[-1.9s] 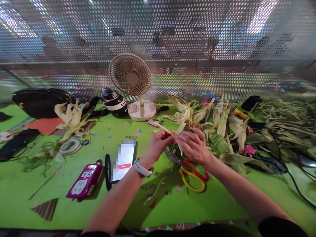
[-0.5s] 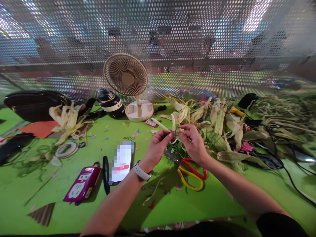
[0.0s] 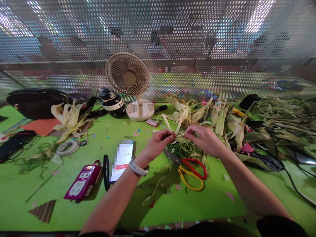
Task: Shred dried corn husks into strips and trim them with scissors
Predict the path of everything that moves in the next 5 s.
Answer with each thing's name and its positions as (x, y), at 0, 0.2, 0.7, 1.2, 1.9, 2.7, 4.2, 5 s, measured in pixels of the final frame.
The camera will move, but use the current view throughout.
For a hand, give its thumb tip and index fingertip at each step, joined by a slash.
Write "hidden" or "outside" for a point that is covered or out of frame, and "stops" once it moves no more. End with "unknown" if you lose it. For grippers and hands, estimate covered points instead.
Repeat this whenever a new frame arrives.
pale corn husk strip: (176, 134) (177, 138) (179, 140) (180, 138) (182, 139) (177, 142) (183, 140) (182, 137)
left hand: (178, 137)/(176, 138) (179, 141)/(177, 145) (182, 147)/(185, 147) (183, 144)/(182, 140) (182, 143)/(179, 141) (178, 146)/(180, 143) (181, 150)/(186, 144) (180, 148)/(180, 134)
right hand: (184, 135)/(185, 137) (184, 138)/(183, 139) (179, 139)/(180, 139) (181, 134)/(180, 133) (187, 141)/(183, 139) (180, 145)/(177, 145) (183, 144)/(179, 136) (183, 135)/(188, 142)

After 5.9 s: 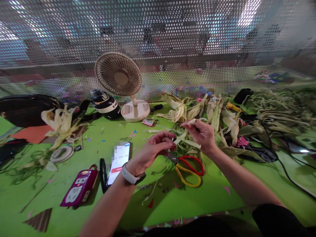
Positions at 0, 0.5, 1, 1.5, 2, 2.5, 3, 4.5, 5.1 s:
pale corn husk strip: (181, 138) (181, 138) (180, 146) (181, 151) (177, 143) (169, 133) (170, 133) (174, 133) (174, 132)
left hand: (174, 144)/(174, 138) (176, 144)/(175, 142) (182, 148)/(180, 142) (186, 153)/(183, 151) (180, 144)/(179, 140) (172, 134)/(169, 134) (174, 134)/(171, 134) (177, 138)/(178, 137) (174, 136)/(176, 135)
right hand: (185, 125)/(183, 130) (185, 125)/(183, 129) (176, 132)/(173, 126) (177, 134)/(169, 127) (176, 134)/(173, 125) (178, 133)/(182, 136) (173, 136)/(177, 141) (178, 131)/(175, 131) (182, 125)/(179, 128)

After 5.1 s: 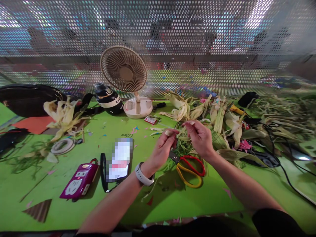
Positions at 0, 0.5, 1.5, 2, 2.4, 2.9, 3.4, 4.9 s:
left hand: (178, 135)/(180, 134) (179, 137)/(180, 135) (174, 132)/(173, 136) (175, 133)/(175, 134) (177, 138)/(179, 139) (182, 138)/(179, 143) (177, 136)/(179, 134) (178, 140)/(178, 132)
right hand: (187, 125)/(183, 128) (180, 130)/(181, 133) (179, 132)/(176, 136) (179, 131)/(175, 130) (181, 130)/(178, 130) (178, 131)/(176, 132) (180, 129)/(177, 135) (196, 123)/(183, 118)

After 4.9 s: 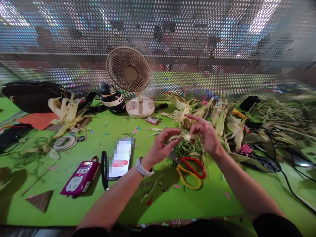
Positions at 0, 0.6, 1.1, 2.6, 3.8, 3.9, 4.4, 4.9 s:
pale corn husk strip: (184, 136) (186, 142) (187, 143) (178, 133) (179, 133) (179, 134) (180, 137) (182, 142)
left hand: (180, 141)/(180, 133) (184, 147)/(184, 142) (181, 147)/(182, 143) (176, 133)/(174, 126) (182, 138)/(182, 140) (184, 140)/(182, 142) (186, 143)/(184, 143) (188, 148)/(185, 151)
right hand: (198, 125)/(185, 119) (183, 135)/(181, 137) (185, 133)/(181, 135) (180, 131)/(180, 130) (180, 130)/(178, 131) (180, 130)/(178, 132) (182, 128)/(182, 133) (178, 132)/(178, 137)

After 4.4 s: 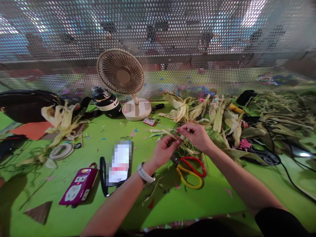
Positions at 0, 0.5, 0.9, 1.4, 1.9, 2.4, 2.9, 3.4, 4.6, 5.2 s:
pale corn husk strip: (178, 137) (181, 142) (175, 137) (173, 130) (167, 128) (168, 130) (172, 132) (174, 132) (174, 132) (170, 128)
left hand: (184, 143)/(183, 143) (186, 147)/(184, 151) (182, 142)/(181, 144) (172, 132)/(174, 130) (168, 130)/(167, 127) (169, 130)/(168, 128) (172, 132)/(172, 131) (174, 135)/(174, 131) (175, 138)/(175, 133) (165, 129)/(164, 126)
right hand: (179, 128)/(179, 133) (176, 133)/(175, 137) (176, 132)/(184, 139) (187, 125)/(190, 131) (171, 137)/(172, 142) (175, 139)/(173, 138) (177, 138)/(177, 139) (178, 135)/(177, 136) (177, 132)/(179, 129) (178, 130)/(177, 126)

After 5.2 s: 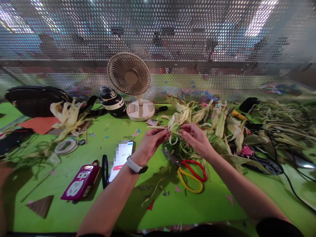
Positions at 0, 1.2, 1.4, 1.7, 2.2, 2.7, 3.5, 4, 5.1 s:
pale corn husk strip: (174, 130) (179, 134) (178, 134) (177, 134) (179, 150) (180, 141) (180, 136) (181, 137) (179, 133)
left hand: (169, 131)/(168, 128) (183, 141)/(179, 142) (177, 137)/(175, 137) (177, 138)/(174, 138) (185, 154)/(183, 155) (182, 148)/(184, 147) (181, 141)/(180, 135) (180, 140)/(177, 136) (181, 139)/(177, 137)
right hand: (181, 133)/(180, 129) (184, 132)/(183, 132) (193, 124)/(184, 131) (186, 135)/(184, 137) (181, 148)/(178, 148) (182, 139)/(180, 140) (182, 134)/(182, 135) (185, 135)/(182, 133) (182, 134)/(183, 131)

